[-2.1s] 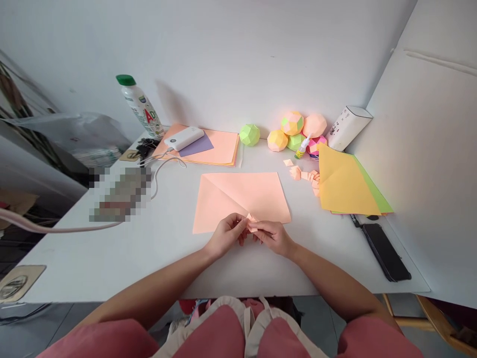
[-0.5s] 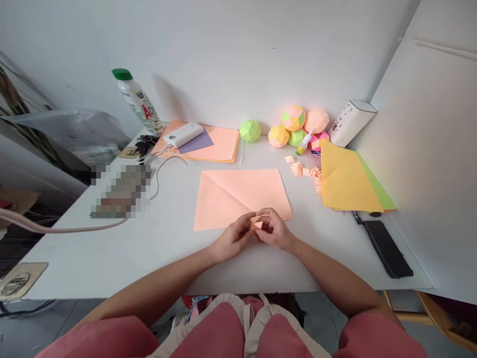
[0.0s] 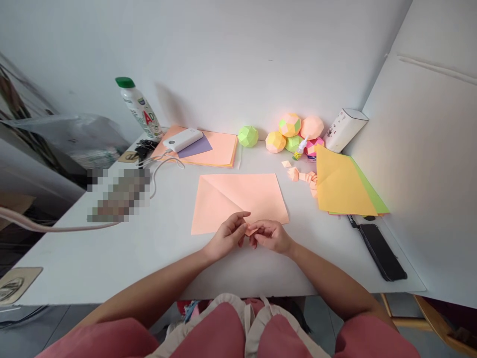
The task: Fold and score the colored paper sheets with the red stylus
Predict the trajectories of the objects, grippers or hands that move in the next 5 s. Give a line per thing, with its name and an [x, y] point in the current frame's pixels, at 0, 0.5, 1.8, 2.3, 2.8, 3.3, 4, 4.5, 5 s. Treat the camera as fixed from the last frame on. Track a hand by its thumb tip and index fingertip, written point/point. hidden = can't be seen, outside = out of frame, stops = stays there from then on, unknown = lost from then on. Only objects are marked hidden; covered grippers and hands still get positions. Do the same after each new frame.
left hand: [250, 223]/[250, 215] [250, 225]/[250, 215] [257, 232]/[254, 232] [253, 225]/[249, 230] [253, 225]/[250, 235] [252, 228]/[250, 236] [251, 228]/[250, 237] [253, 228]/[250, 237] [252, 226]/[246, 235]
right hand: [254, 237]/[249, 232] [255, 234]/[252, 224] [257, 223]/[258, 233] [256, 225]/[258, 229] [259, 228]/[253, 224] [258, 233]/[253, 223] [257, 235]/[252, 226] [259, 229]/[253, 228] [254, 232]/[252, 225]

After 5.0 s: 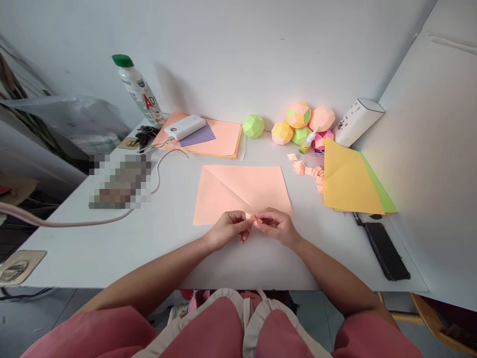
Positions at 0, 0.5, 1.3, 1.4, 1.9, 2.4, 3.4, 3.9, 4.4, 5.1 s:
left hand: [256, 220]/[249, 229] [256, 220]/[248, 229] [258, 221]/[250, 228] [258, 221]/[249, 228] [257, 219]/[250, 227] [257, 216]/[254, 228] [257, 219]/[253, 227] [257, 219]/[254, 226] [258, 222]/[255, 230] [260, 229]/[251, 239]
right hand: [258, 227]/[255, 220] [260, 225]/[258, 223] [259, 224]/[258, 224] [258, 225]/[259, 226] [258, 225]/[257, 224] [257, 226]/[256, 225] [256, 228]/[255, 228] [257, 228]/[254, 228] [258, 224]/[258, 226] [257, 225]/[258, 229]

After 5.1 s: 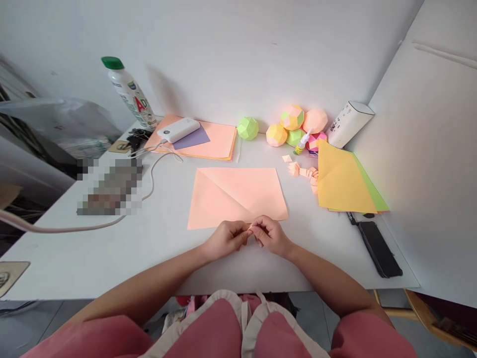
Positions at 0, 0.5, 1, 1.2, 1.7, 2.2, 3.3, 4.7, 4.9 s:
small folded peach paper piece: [250, 228] [250, 230] [251, 225] [252, 225] [251, 224] [251, 225] [304, 183] hidden hidden
peach paper sheet with diagonal crease: [237, 197] [237, 197] [237, 197] [237, 197] [237, 197] [237, 197] [237, 197] [259, 202] [303, 158]
left hand: [255, 232]/[246, 242] [255, 232]/[244, 246] [252, 222]/[248, 238] [251, 222]/[248, 236] [253, 226]/[247, 230] [252, 226]/[244, 222] [250, 238]/[253, 221] [252, 245]/[261, 238] [245, 229]/[250, 212]
right hand: [252, 227]/[254, 231] [254, 229]/[252, 230] [253, 229]/[250, 223] [253, 229]/[251, 224] [253, 228]/[259, 230] [251, 231]/[255, 232] [303, 185]/[302, 182] [302, 193]/[307, 201] [324, 196]/[324, 202]

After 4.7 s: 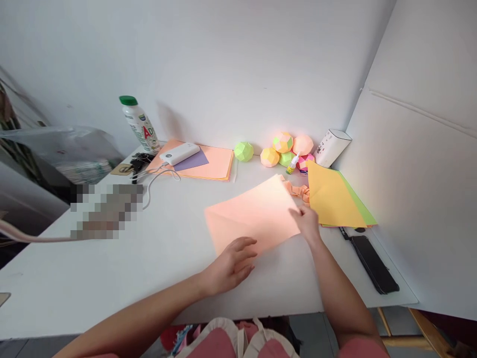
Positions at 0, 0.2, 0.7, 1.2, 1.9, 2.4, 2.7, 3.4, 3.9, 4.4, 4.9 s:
peach paper sheet with diagonal crease: [255, 218] [288, 180] [257, 212] [256, 217] [259, 223] [254, 222] [247, 216] [233, 212] [225, 211] stops
left hand: [249, 264]/[257, 255] [241, 247]/[246, 229] [229, 237]/[238, 240] unknown
right hand: [294, 209]/[299, 216] [313, 211]/[314, 216] [279, 235]/[268, 236] [273, 257]/[266, 245] [263, 242]/[254, 232] [259, 241]/[248, 232] [263, 238]/[249, 234] [259, 233]/[245, 230] [248, 231]/[235, 229] [248, 235]/[234, 228] [246, 235]/[234, 228]

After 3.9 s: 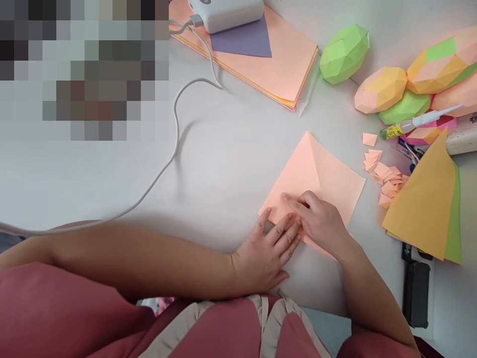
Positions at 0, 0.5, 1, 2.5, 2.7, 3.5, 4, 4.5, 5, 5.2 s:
left hand: [292, 273]/[302, 236] [288, 274]/[298, 235] [288, 274]/[296, 235] [287, 274]/[297, 235] [286, 275]/[295, 233] [273, 235]/[264, 233] [266, 205]/[263, 206] [264, 205]/[275, 192] [265, 210]/[277, 188] [265, 211]/[277, 187]

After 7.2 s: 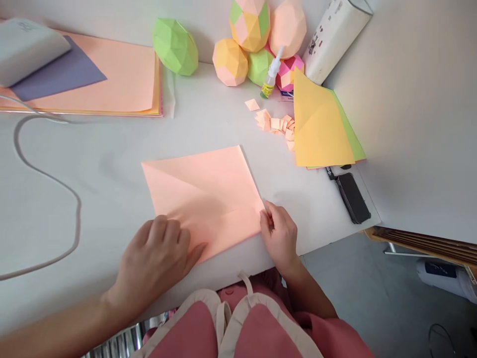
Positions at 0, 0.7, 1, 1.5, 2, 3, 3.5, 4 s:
peach paper sheet with diagonal crease: [208, 203] [206, 195] stops
left hand: [202, 239]/[180, 246] [234, 242]/[238, 240] [237, 244]/[253, 225] [236, 243]/[253, 220] stops
right hand: [266, 213]/[262, 204] [265, 212]/[263, 204] [266, 219]/[271, 215] [266, 219]/[271, 227] [265, 217]/[270, 228] [264, 216]/[271, 228] [259, 221]/[271, 228] [270, 221]/[272, 229]

